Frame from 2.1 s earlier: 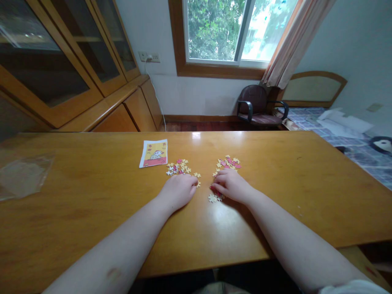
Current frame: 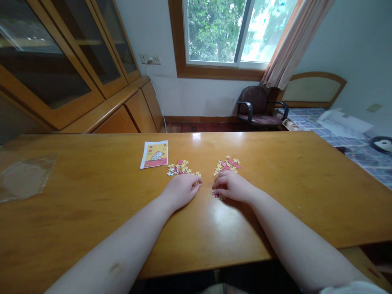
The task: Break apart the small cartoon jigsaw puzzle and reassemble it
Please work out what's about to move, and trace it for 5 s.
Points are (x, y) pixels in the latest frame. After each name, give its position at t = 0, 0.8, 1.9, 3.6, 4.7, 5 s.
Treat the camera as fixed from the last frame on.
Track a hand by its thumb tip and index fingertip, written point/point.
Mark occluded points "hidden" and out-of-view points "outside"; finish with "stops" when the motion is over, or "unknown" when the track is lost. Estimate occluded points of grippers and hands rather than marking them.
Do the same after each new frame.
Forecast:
left hand: (199, 185)/(201, 186) (198, 189)/(206, 186) (195, 186)/(200, 185) (206, 193)/(205, 195) (194, 176)/(198, 175) (197, 181)/(180, 163)
right hand: (215, 192)/(214, 191) (217, 189)/(213, 192) (220, 192)/(217, 189) (223, 184)/(227, 191) (217, 181)/(225, 159) (222, 167)/(232, 152)

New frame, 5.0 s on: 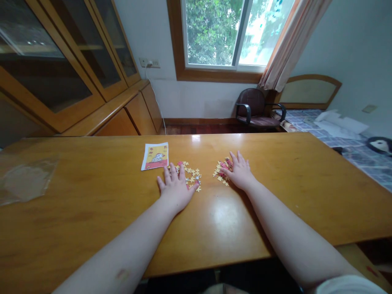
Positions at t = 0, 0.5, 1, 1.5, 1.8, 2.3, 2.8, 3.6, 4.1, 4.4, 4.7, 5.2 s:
pile of multicolored puzzle pieces: (186, 174) (187, 171) (191, 164) (197, 153) stops
pile of mostly yellow puzzle pieces: (225, 170) (224, 170) (224, 170) (223, 170) (221, 171) (219, 171) (216, 174) (211, 184) (212, 185) (216, 183) stops
left hand: (197, 182)/(180, 165) (199, 174)/(185, 161) (205, 167)/(191, 155) (209, 155)/(198, 145) (204, 151)/(199, 144) (194, 147)/(196, 147) (188, 156)/(190, 159) (192, 161)/(192, 162) (199, 178)/(202, 175) (199, 179)/(201, 175) (200, 179)/(202, 174) (198, 179)/(200, 175)
right hand: (221, 168)/(231, 153) (222, 164)/(231, 153) (221, 165)/(230, 154) (219, 168)/(224, 156) (217, 171)/(221, 159) (215, 176)/(219, 161) (212, 178)/(213, 163) (219, 171)/(221, 159) (217, 175)/(216, 176) (226, 169)/(220, 168) (224, 173)/(215, 173) (224, 180)/(222, 180)

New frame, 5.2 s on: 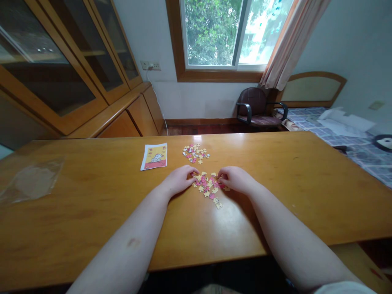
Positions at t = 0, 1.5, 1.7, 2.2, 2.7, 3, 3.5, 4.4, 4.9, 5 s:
left hand: (195, 179)/(198, 175) (206, 200)/(214, 198) (205, 201)/(211, 203) (203, 200)/(207, 203) (201, 194)/(211, 188) (202, 194)/(211, 189) (203, 197)/(211, 197) (202, 194)/(209, 190) (199, 187)/(205, 187) (200, 189)/(206, 189)
right hand: (221, 180)/(219, 180) (232, 211)/(230, 205) (222, 211)/(222, 207) (228, 190)/(224, 190) (222, 194)/(217, 193) (217, 201)/(209, 192) (217, 197)/(212, 192) (224, 184)/(224, 179) (224, 191)/(216, 193) (223, 195)/(215, 197)

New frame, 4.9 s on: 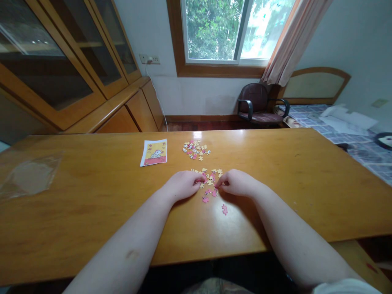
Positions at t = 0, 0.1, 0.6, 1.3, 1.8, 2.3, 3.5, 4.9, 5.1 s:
left hand: (199, 184)/(205, 183) (200, 186)/(206, 185) (194, 187)/(200, 190) (196, 186)/(206, 183) (204, 186)/(214, 181) (201, 186)/(211, 184) (195, 184)/(203, 186) (202, 178)/(203, 173) (203, 176)/(205, 170)
right hand: (224, 188)/(216, 189) (223, 192)/(216, 194) (220, 183)/(214, 182) (219, 178)/(214, 177) (220, 178)/(216, 177) (222, 179)/(217, 181) (221, 178)/(218, 180) (226, 188)/(226, 183) (222, 179)/(226, 178)

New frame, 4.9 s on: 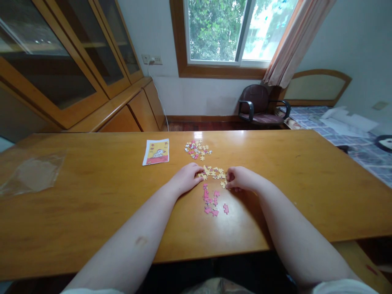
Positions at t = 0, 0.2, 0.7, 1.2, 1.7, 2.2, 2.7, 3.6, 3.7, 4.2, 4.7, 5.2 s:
pile of mostly yellow puzzle pieces: (213, 173) (214, 171) (213, 172) (214, 170) (227, 166) (232, 164) stops
bunch of pink puzzle pieces: (211, 202) (211, 202) (211, 202) (211, 202) (211, 202) (211, 202) (211, 202) (211, 202) (211, 202) (211, 202) (212, 201) (204, 183)
left hand: (203, 178)/(205, 173) (204, 176)/(206, 170) (205, 174)/(207, 167) (198, 166)/(201, 164) (198, 167)/(200, 166) (198, 167)/(200, 167) (198, 167)/(200, 167) (198, 168)/(199, 169) (198, 168)/(200, 170) (206, 187)/(207, 178) (207, 206)/(210, 189) (201, 183)/(204, 176)
right hand: (227, 188)/(227, 183) (223, 178)/(227, 178) (217, 181)/(220, 160) (205, 188)/(200, 173) (214, 177)/(216, 161) (212, 179)/(210, 164) (216, 169)/(219, 157) (224, 159)/(226, 153) (226, 158)/(224, 155) (223, 175)/(226, 177) (213, 217)/(211, 192) (207, 188)/(212, 181)

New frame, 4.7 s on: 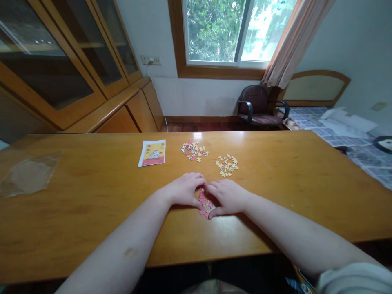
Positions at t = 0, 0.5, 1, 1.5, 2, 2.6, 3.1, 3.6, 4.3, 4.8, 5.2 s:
bunch of pink puzzle pieces: (206, 204) (199, 185) (201, 186) (202, 187) (202, 188) (201, 187) stops
left hand: (203, 208)/(206, 191) (198, 185)/(200, 177) (196, 180)/(196, 180) (202, 180)/(200, 179) (200, 177)/(199, 176) (197, 185)/(193, 184) (193, 174)/(197, 172) (188, 177)/(189, 179) (190, 187)/(184, 190) (187, 196)/(188, 195) (194, 198)/(189, 195)
right hand: (209, 220)/(207, 194) (203, 190)/(208, 183) (204, 187)/(205, 183) (206, 185)/(204, 179) (208, 189)/(209, 190) (203, 184)/(205, 184) (207, 190)/(208, 192) (209, 205)/(206, 203) (205, 194)/(204, 193) stops

